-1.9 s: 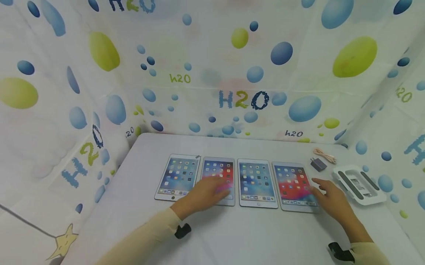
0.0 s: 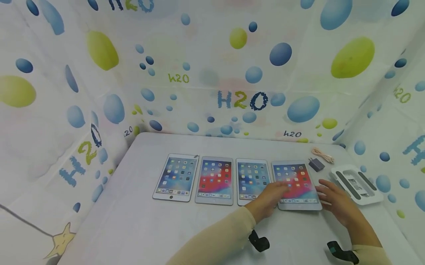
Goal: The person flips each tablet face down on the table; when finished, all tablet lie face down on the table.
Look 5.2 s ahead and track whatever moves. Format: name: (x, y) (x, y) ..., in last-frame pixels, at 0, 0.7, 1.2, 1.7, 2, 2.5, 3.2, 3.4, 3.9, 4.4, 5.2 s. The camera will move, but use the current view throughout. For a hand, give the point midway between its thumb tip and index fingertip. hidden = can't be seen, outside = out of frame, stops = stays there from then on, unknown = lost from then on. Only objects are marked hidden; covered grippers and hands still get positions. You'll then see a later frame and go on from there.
gold tablet with red screen: (296, 184) (291, 178) (288, 174) (291, 177) (294, 179) (293, 182) stops
left hand: (284, 187) (284, 181) (291, 182) (284, 183) (283, 189) (275, 190) (278, 189) (280, 191) (271, 185) (232, 176) (240, 183)

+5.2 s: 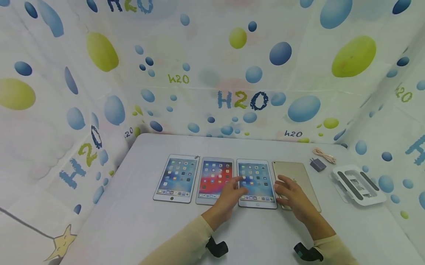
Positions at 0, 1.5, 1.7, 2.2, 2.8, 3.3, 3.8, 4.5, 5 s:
gold tablet with blue screen: (256, 183) (251, 175) (250, 174) (244, 174) (246, 170) (251, 172) (253, 178) stops
left hand: (240, 183) (240, 174) (241, 174) (240, 174) (235, 170) (238, 180) (235, 190) stops
right hand: (272, 180) (256, 177) (252, 178) (240, 180) (244, 181) (253, 184) (256, 187) (259, 191) (259, 192)

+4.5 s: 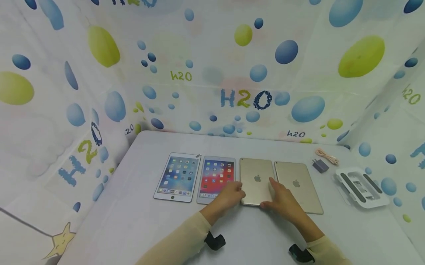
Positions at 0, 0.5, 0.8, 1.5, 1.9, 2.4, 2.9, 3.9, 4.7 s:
left hand: (238, 189) (240, 189) (240, 191) (204, 190) (198, 188) (200, 186) (202, 188) (206, 187) (206, 179)
right hand: (261, 191) (261, 192) (261, 193) (257, 194) (233, 190) (227, 189) (228, 186) (230, 184) (219, 177)

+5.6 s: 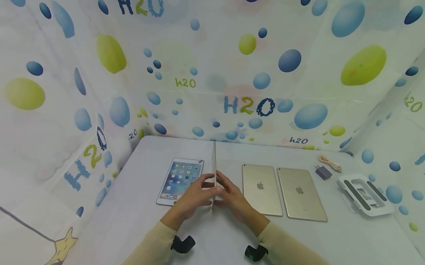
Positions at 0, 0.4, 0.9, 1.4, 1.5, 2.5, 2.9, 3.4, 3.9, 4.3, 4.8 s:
gold tablet with red screen: (214, 176) (217, 170) (220, 177) (220, 182) (220, 182) (222, 185) stops
left hand: (212, 181) (204, 179) (200, 185) (198, 192) (198, 193) (201, 194) (199, 193) (168, 183) (164, 189) (171, 190) (174, 184)
right hand: (211, 179) (213, 181) (222, 184) (223, 188) (223, 188) (229, 183) (230, 183) (208, 179) (189, 184) (186, 185) (188, 181)

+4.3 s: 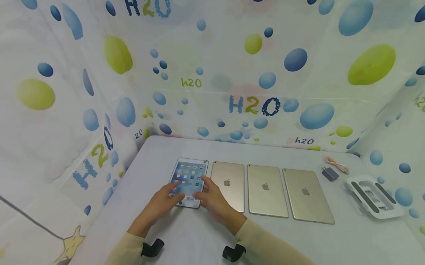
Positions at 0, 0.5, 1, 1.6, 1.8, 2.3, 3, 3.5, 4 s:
gold tablet with blue screen: (187, 181) (186, 176) (186, 172) (187, 169) (184, 170) (186, 169) (186, 175) (187, 178) (188, 180)
left hand: (176, 189) (180, 183) (180, 181) (178, 177) (176, 175) (167, 171) (162, 183) stops
right hand: (191, 185) (193, 181) (185, 181) (177, 181) (174, 180) (181, 184) (190, 179) stops

